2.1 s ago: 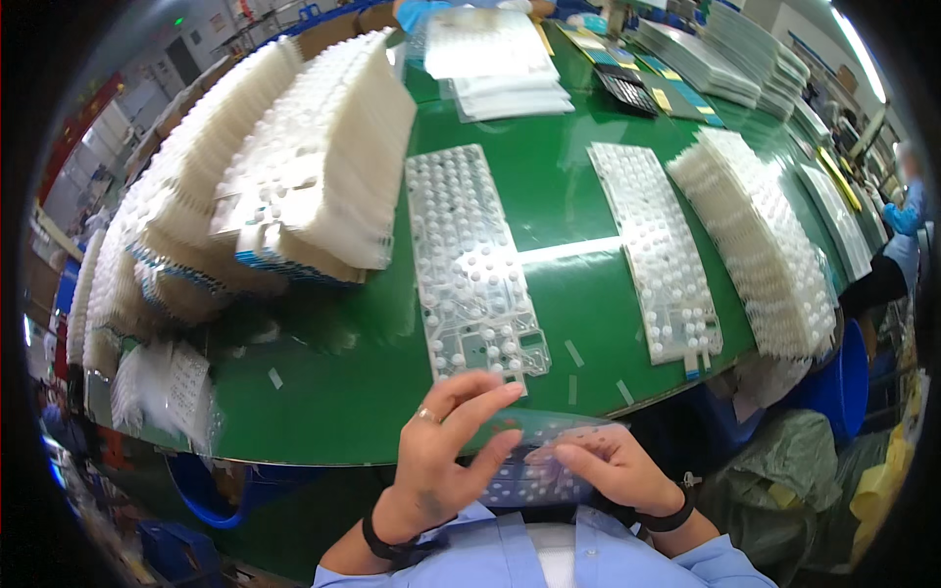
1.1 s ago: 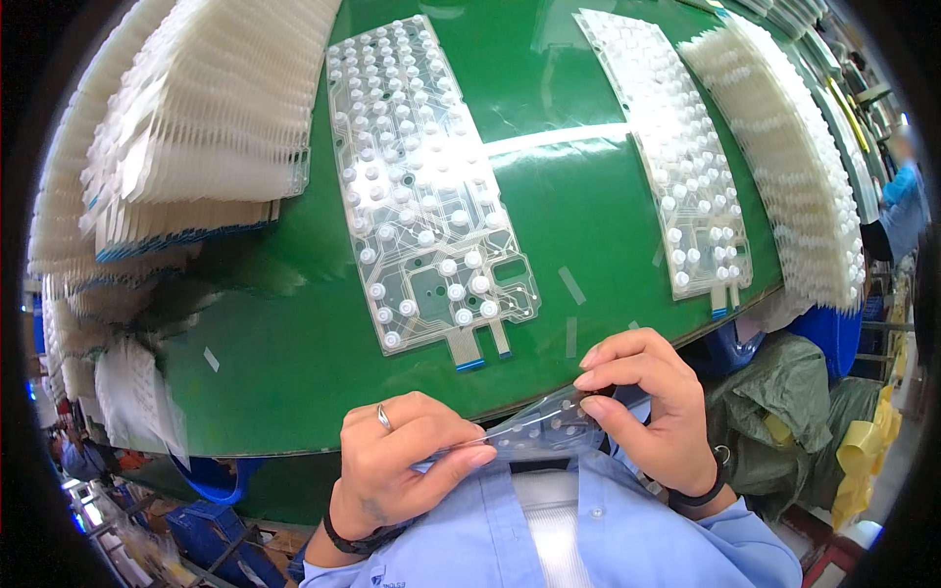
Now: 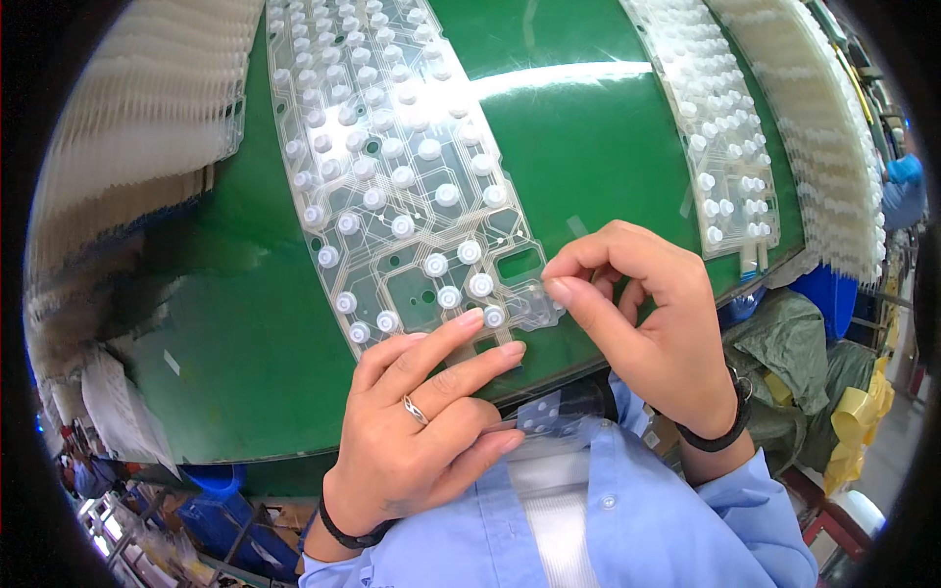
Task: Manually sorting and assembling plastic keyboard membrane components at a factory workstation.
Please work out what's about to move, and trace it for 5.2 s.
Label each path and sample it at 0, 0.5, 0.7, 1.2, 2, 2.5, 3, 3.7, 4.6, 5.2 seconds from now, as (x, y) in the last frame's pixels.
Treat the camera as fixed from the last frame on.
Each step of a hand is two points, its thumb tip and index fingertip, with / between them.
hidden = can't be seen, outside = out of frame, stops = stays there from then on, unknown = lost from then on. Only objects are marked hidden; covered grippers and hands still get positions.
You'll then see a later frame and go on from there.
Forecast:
clear perforated plastic backing sheet: (556, 415) (552, 423) (551, 424) (554, 412) (551, 413) (533, 430) (525, 435) (534, 444) stops
left hand: (509, 434)/(473, 430) (515, 440)/(471, 430) (514, 442)/(474, 430) (513, 436)/(471, 430) (508, 435)/(469, 429) (493, 439)/(455, 435) (469, 428)/(432, 433) (493, 434)/(452, 433) stops
right hand: (563, 287)/(558, 277) (562, 284)/(563, 276) (561, 283)/(558, 277) (563, 291)/(556, 272) (571, 302)/(554, 281) (576, 283)/(583, 224) (580, 436)/(586, 353) (620, 291)/(613, 276) (565, 260)/(560, 247) (559, 257)/(557, 232)

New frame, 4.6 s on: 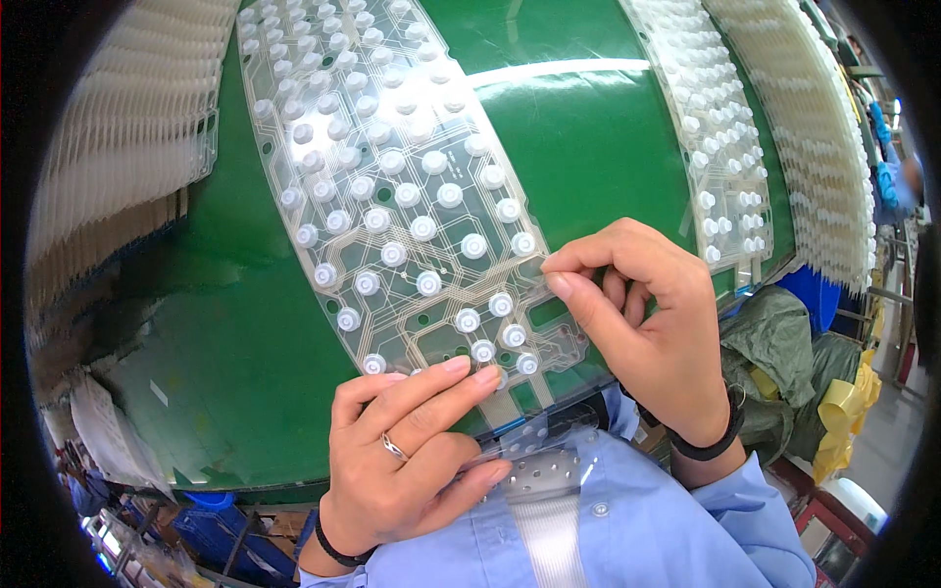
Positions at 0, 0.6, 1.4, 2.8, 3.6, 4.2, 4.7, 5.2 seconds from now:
clear perforated plastic backing sheet: (541, 459) (541, 460) (518, 487) (555, 411) (416, 425) (433, 415) (445, 419) (353, 565)
keyboard membrane with white domes: (390, 184) (387, 185) (655, 110) (860, 113) (871, 133) stops
keyboard membrane with white domes: (710, 125) (710, 125) (710, 125) (825, 110) hidden hidden hidden hidden
left hand: (499, 460)/(453, 465) (499, 463)/(452, 463) (437, 472)/(424, 468) (474, 405)/(461, 400) (353, 405)/(339, 398) (387, 392)/(363, 375) (402, 405)/(377, 393) (289, 539)/(271, 521)
right hand: (565, 284)/(561, 271) (558, 280)/(558, 257) (774, 339)/(784, 262) (872, 288)/(880, 269) (891, 278)/(916, 287) unknown

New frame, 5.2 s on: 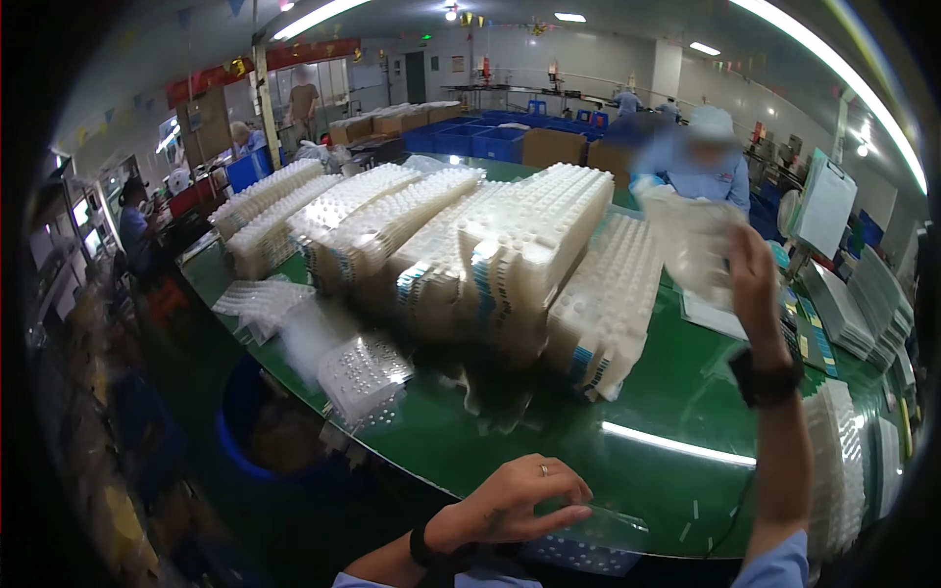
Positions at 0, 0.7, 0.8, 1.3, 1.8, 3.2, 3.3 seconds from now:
clear perforated plastic backing sheet: (588, 541) (632, 566) (626, 560) (594, 568) (645, 565) outside outside
keyboard membrane with white domes: (694, 253) (665, 435) (661, 430) (641, 418) stops
keyboard membrane with white domes: (694, 247) (700, 420) (753, 414) (680, 449) (683, 445) (676, 442) (676, 442)
keyboard membrane with white domes: (694, 241) (714, 416) (763, 412) (702, 446) (744, 471) stops
left hand: (581, 512)/(572, 504) (632, 554)/(621, 541) (616, 554)/(603, 542) (595, 541)/(582, 529) (639, 547)/(633, 537) (687, 583)/(688, 572) (686, 585)/(687, 573)
right hand: (723, 242)/(713, 239) (752, 461)/(736, 451) (785, 475)/(777, 460) (667, 531)/(674, 502) (706, 550)/(713, 527) (741, 549)/(742, 546) (740, 548)/(741, 546)

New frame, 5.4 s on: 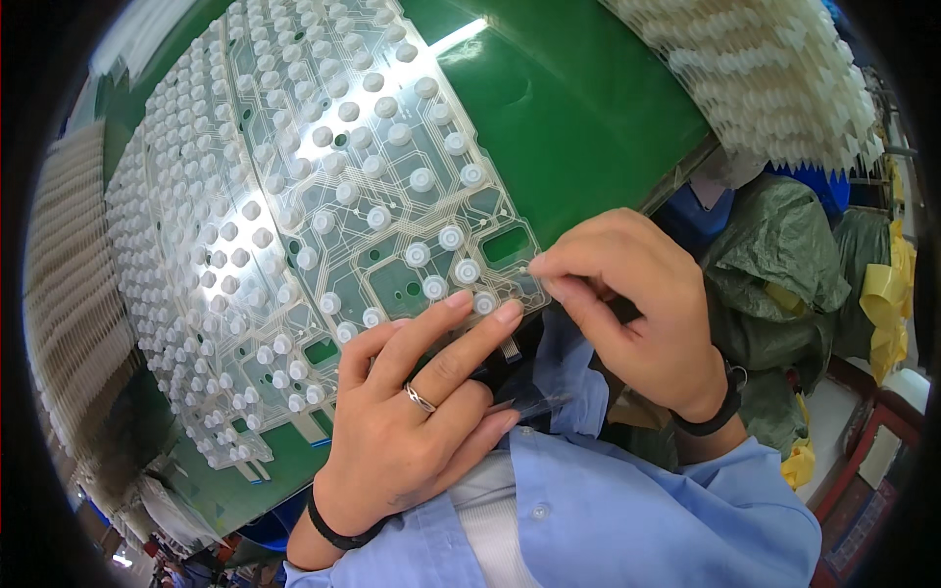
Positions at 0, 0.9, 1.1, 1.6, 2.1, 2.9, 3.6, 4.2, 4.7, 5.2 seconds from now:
clear perforated plastic backing sheet: (544, 394) (531, 407) (533, 386) (549, 377) (539, 411) (537, 405) (535, 397) (534, 393) (517, 418) (467, 447)
keyboard membrane with white domes: (360, 147) (336, 124) (342, 109) (340, 109) (344, 134) (346, 147) (350, 146) (357, 145) (347, 141) (347, 141)
left hand: (495, 420)/(463, 416) (497, 403)/(463, 400) (509, 385)/(476, 377) (505, 375)/(477, 371) (487, 419)/(456, 418) (492, 424)/(456, 418) (478, 416)/(450, 417) (482, 417)/(453, 418) (472, 431)/(431, 425) (433, 417)/(396, 430)
right hand: (558, 277)/(546, 262) (552, 260)/(551, 236) (553, 263)/(560, 251) (604, 365)/(610, 365) (551, 253)/(545, 244) (547, 256)/(539, 249) (551, 280)/(531, 259) (552, 279)/(532, 260) (567, 243)/(558, 198) (507, 427)/(492, 396)

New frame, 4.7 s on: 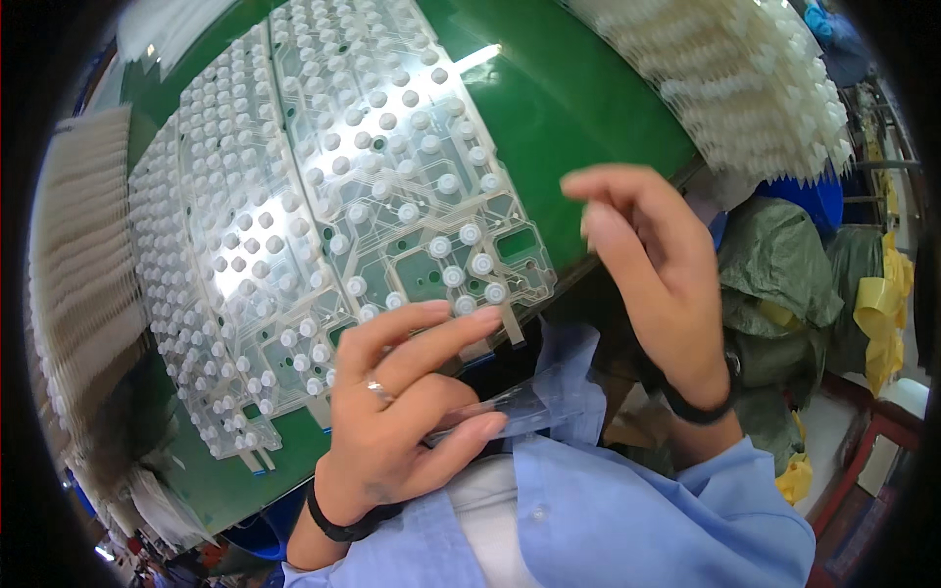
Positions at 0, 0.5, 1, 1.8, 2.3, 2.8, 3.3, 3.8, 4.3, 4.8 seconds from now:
clear perforated plastic backing sheet: (529, 406) (484, 427) (510, 412) (523, 399) (522, 401) (522, 400) (520, 399) (428, 471) (408, 463) (456, 431)
keyboard membrane with white domes: (247, 220) (247, 220) (247, 220) (247, 220) (247, 220) (247, 220) (247, 220) (247, 220) (247, 220) (290, 248)
keyboard membrane with white domes: (394, 147) (394, 147) (394, 146) (394, 142) (393, 142) (392, 143) (392, 145) (453, 131) stops
left hand: (487, 418)/(448, 411) (454, 399)/(417, 412) (465, 394)/(424, 404) (481, 424)/(440, 423) (484, 426)/(438, 422) (484, 424)/(436, 424) (485, 422)/(437, 419) (461, 472)/(415, 459) (386, 453)/(343, 450) (434, 456)/(396, 454)
right hand: (578, 243)/(571, 205) (522, 411)/(511, 375) (602, 304)/(601, 282) (564, 238)/(562, 231) (563, 238)/(562, 225) (562, 238)/(563, 228) (561, 242)/(563, 225) (435, 474)/(422, 460) (435, 387)/(428, 375) (457, 343)/(455, 336)

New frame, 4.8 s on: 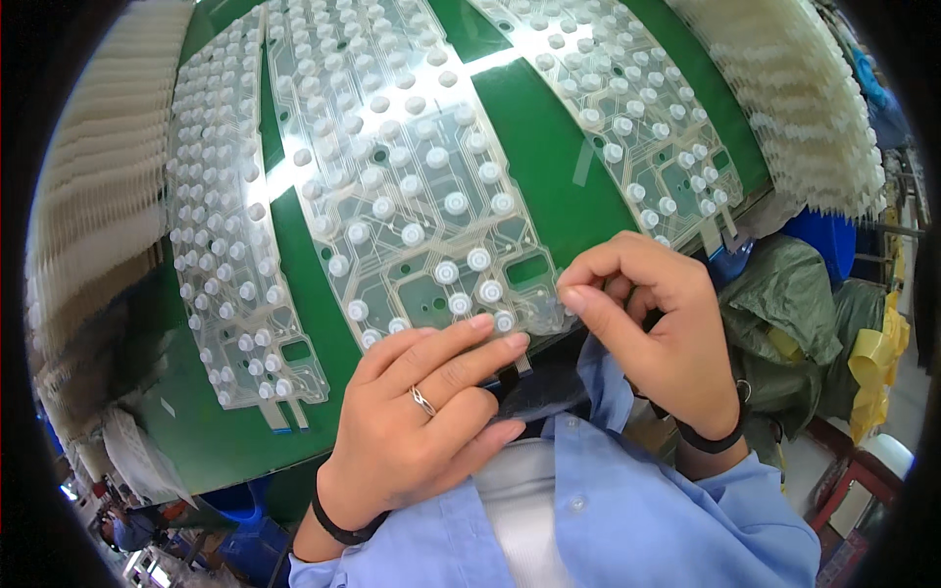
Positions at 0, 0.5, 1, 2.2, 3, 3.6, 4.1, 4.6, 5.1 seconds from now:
clear perforated plastic backing sheet: (541, 397) (539, 397) (537, 397) (540, 392) (526, 420) (520, 419) (530, 425) stops
right hand: (573, 299)/(572, 291) (568, 289)/(565, 285) (569, 288)/(564, 282) (574, 308)/(563, 280) (551, 418)/(539, 383) (588, 272)/(582, 259) (566, 255)/(567, 250) (567, 255)/(569, 249) (563, 259)/(565, 228)

